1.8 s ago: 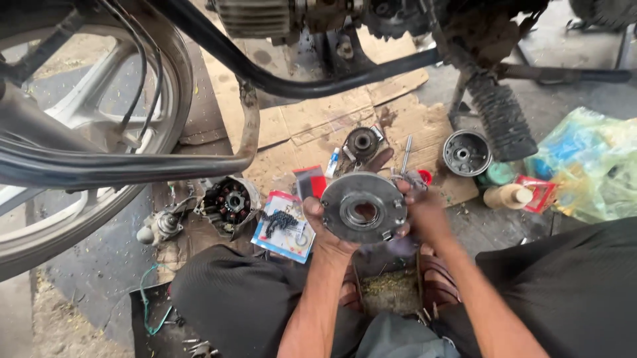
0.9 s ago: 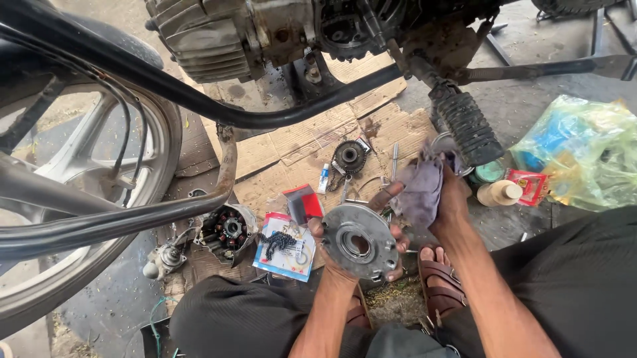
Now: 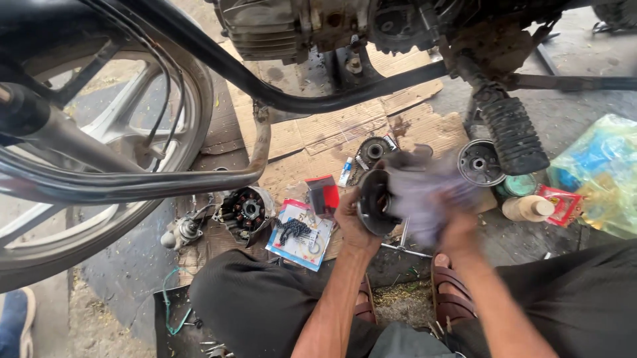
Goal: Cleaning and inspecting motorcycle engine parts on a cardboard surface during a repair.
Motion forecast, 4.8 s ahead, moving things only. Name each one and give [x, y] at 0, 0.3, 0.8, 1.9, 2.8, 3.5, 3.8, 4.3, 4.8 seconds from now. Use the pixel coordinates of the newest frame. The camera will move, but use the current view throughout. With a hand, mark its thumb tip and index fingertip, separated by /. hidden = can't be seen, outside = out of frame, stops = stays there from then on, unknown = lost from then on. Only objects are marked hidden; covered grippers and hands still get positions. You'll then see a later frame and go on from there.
round metal plate with center hole: [375, 202] [390, 210] [383, 210] [367, 214] [358, 201] [361, 201] [369, 206] [368, 201] [361, 195]
light purple cleaning rag: [423, 199] [415, 190] [410, 191] [382, 191] [369, 198] [377, 215] [396, 196] [422, 206] [374, 225]
left hand: [360, 197]/[379, 178] [379, 214]/[394, 195] [367, 202]/[388, 190] [353, 195]/[374, 178] [352, 200]/[366, 164] [350, 206]/[363, 158] [350, 203]/[369, 165] [364, 214]/[362, 158] [348, 202]/[363, 171]
right hand: [429, 199]/[419, 189] [418, 176]/[414, 165] [416, 177]/[413, 160] [385, 202]/[376, 183] [392, 204]/[377, 178] [385, 224]/[369, 205] [411, 203]/[390, 195] [390, 226]/[386, 205] [395, 217]/[392, 205]

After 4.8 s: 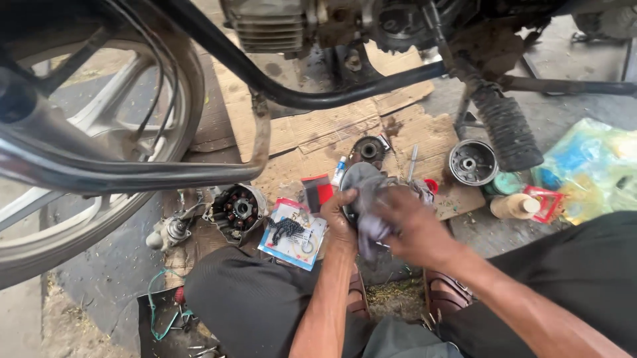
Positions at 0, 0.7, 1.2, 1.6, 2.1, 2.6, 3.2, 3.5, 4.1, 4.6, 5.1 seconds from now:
round metal plate with center hole: [358, 189] [374, 210] [387, 206] [378, 196] [380, 199] [386, 201] [387, 204] [385, 208] [376, 188] [384, 197] [379, 199]
light purple cleaning rag: [374, 217] [394, 190] [424, 191] [406, 201] [410, 200] [406, 195] [413, 190] [411, 187] [382, 289] stops
green-handled screwdriver: hidden hidden hidden hidden hidden hidden hidden hidden [391, 214] [405, 205] [420, 195]
left hand: [347, 196]/[360, 166] [371, 222]/[379, 166] [384, 200]/[368, 164] [381, 200]/[357, 162] [384, 203]/[372, 167] [387, 208]/[388, 173] [378, 215]/[384, 172] [378, 214]/[385, 172] [371, 199]/[369, 160] [373, 209]/[378, 173] [380, 207]/[375, 175]
right hand: [393, 210]/[390, 199] [402, 199]/[396, 174] [412, 185]/[407, 166] [405, 191]/[401, 177] [410, 190]/[396, 176] [410, 195]/[398, 180] [421, 201]/[399, 188] [418, 200]/[400, 190] [386, 281]/[378, 272] [398, 207]/[397, 206] [419, 183]/[408, 174]

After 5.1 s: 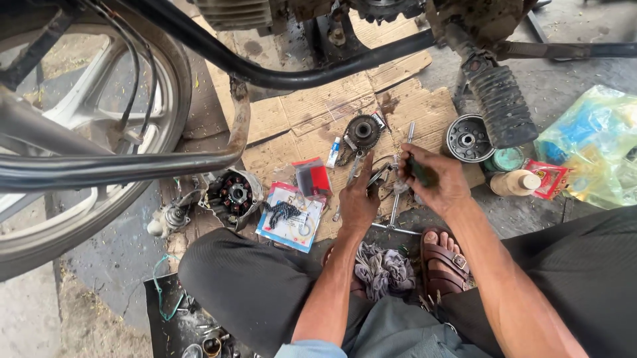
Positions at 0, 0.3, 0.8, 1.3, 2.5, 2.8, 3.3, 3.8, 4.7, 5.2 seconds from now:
round metal plate with center hole: [376, 176] [376, 180] [379, 183] [380, 183] [379, 187] [376, 187] [381, 187] [383, 183] [364, 169] [375, 171]
light purple cleaning rag: [383, 271] [383, 271] [383, 271] [383, 271] [383, 271] [383, 271] [383, 271] [383, 271] [367, 268] [379, 278]
green-handled screwdriver: [416, 170] [402, 187] [391, 197] [394, 197] [391, 188] [397, 182] [409, 170] [424, 167] [382, 201] [382, 201]
left hand: [378, 184]/[370, 152] [373, 190]/[371, 164] [371, 192]/[372, 169] [372, 193]/[376, 171] [369, 195]/[378, 173] [371, 196]/[376, 173] [379, 196]/[382, 170] [379, 196]/[383, 170] [371, 174]/[360, 152] [376, 181]/[373, 157]
right hand: [416, 157]/[405, 148] [398, 188]/[403, 171] [387, 201]/[385, 191] [394, 201]/[389, 194] [393, 197]/[389, 188] [394, 188]/[391, 184] [388, 178]/[391, 171] [400, 168]/[402, 176] [367, 279]/[374, 262] [368, 252]/[368, 244]

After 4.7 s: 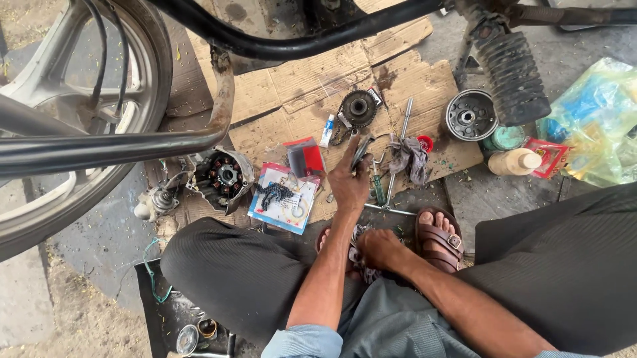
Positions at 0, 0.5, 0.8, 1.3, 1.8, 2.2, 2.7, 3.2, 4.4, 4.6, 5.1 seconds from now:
round metal plate with center hole: [360, 153] [372, 155] [368, 157] [365, 158] [369, 168] [370, 175] [369, 179] [369, 173] [359, 158] [356, 159] [349, 153]
light purple cleaning rag: [362, 254] [374, 263] [387, 200] [384, 195] [385, 195] [385, 195] [386, 199] [386, 196] [370, 202] [391, 188] [386, 185]
left hand: [367, 158]/[356, 135] [372, 165]/[369, 140] [368, 167]/[369, 143] [360, 171]/[366, 144] [366, 174]/[373, 151] [363, 182]/[378, 162] [367, 183]/[369, 173] [365, 183]/[375, 164] [353, 158]/[343, 131] [348, 155]/[344, 139] [337, 150]/[339, 143]
right hand: [362, 264]/[370, 247] [364, 237]/[364, 229] [399, 167]/[398, 165] [405, 181]/[402, 173] [390, 162]/[390, 159] [399, 169]/[386, 165] [390, 174]/[382, 173] [395, 172]/[385, 168] [367, 195]/[365, 191] [397, 155]/[396, 150] [380, 172]/[380, 166]

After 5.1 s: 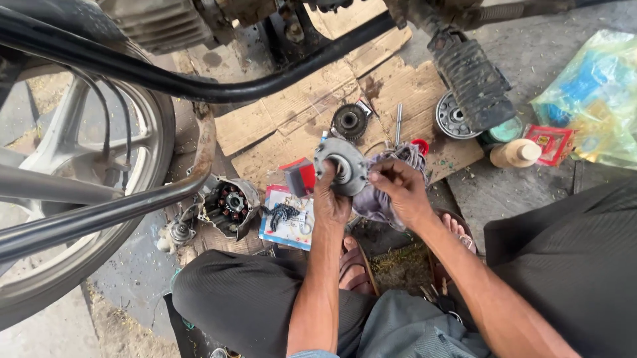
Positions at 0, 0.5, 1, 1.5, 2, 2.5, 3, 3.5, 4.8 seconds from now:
round metal plate with center hole: [341, 166] [340, 171] [345, 171] [365, 192] [360, 187] [332, 171] [346, 173] [356, 191] [334, 178]
light purple cleaning rag: [376, 199] [372, 174] [380, 192] [402, 193] [395, 196] [377, 182] [381, 199] [396, 192] [375, 180]
left hand: [328, 165]/[331, 158] [332, 162]/[339, 156] [333, 163]/[341, 155] [359, 188]/[358, 153] [356, 182]/[348, 153] [319, 167]/[326, 160] [332, 169]/[334, 150] [350, 183]/[345, 153] [312, 167]/[319, 150]
right hand: [372, 183]/[372, 177] [370, 181]/[368, 181] [391, 166]/[390, 161] [383, 176]/[381, 170] [377, 174]/[374, 167] [366, 195]/[356, 184] [376, 178]/[378, 169] [385, 174]/[379, 161] [366, 194]/[367, 194]

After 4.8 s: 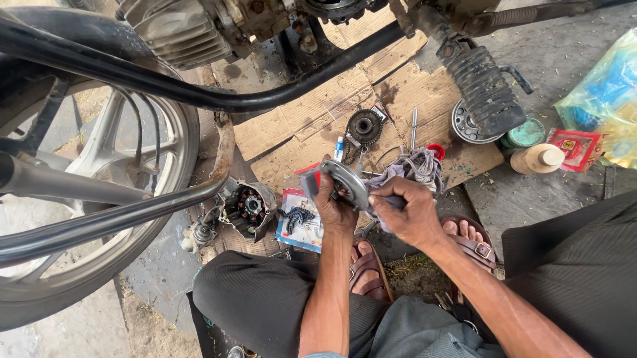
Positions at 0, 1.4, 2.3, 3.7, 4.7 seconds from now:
round metal plate with center hole: [344, 185] [339, 184] [361, 193] [373, 196] [373, 196]
light purple cleaning rag: [384, 186] [384, 184] [417, 182] [394, 279] [394, 251]
left hand: [322, 175]/[329, 158] [313, 173]/[324, 153] [341, 176]/[365, 159] [307, 166]/[357, 144] [293, 180]/[350, 148]
right hand: [376, 201]/[377, 201] [374, 217]/[368, 207] [375, 193]/[359, 186] [368, 290]/[361, 292] [401, 190]/[430, 175]

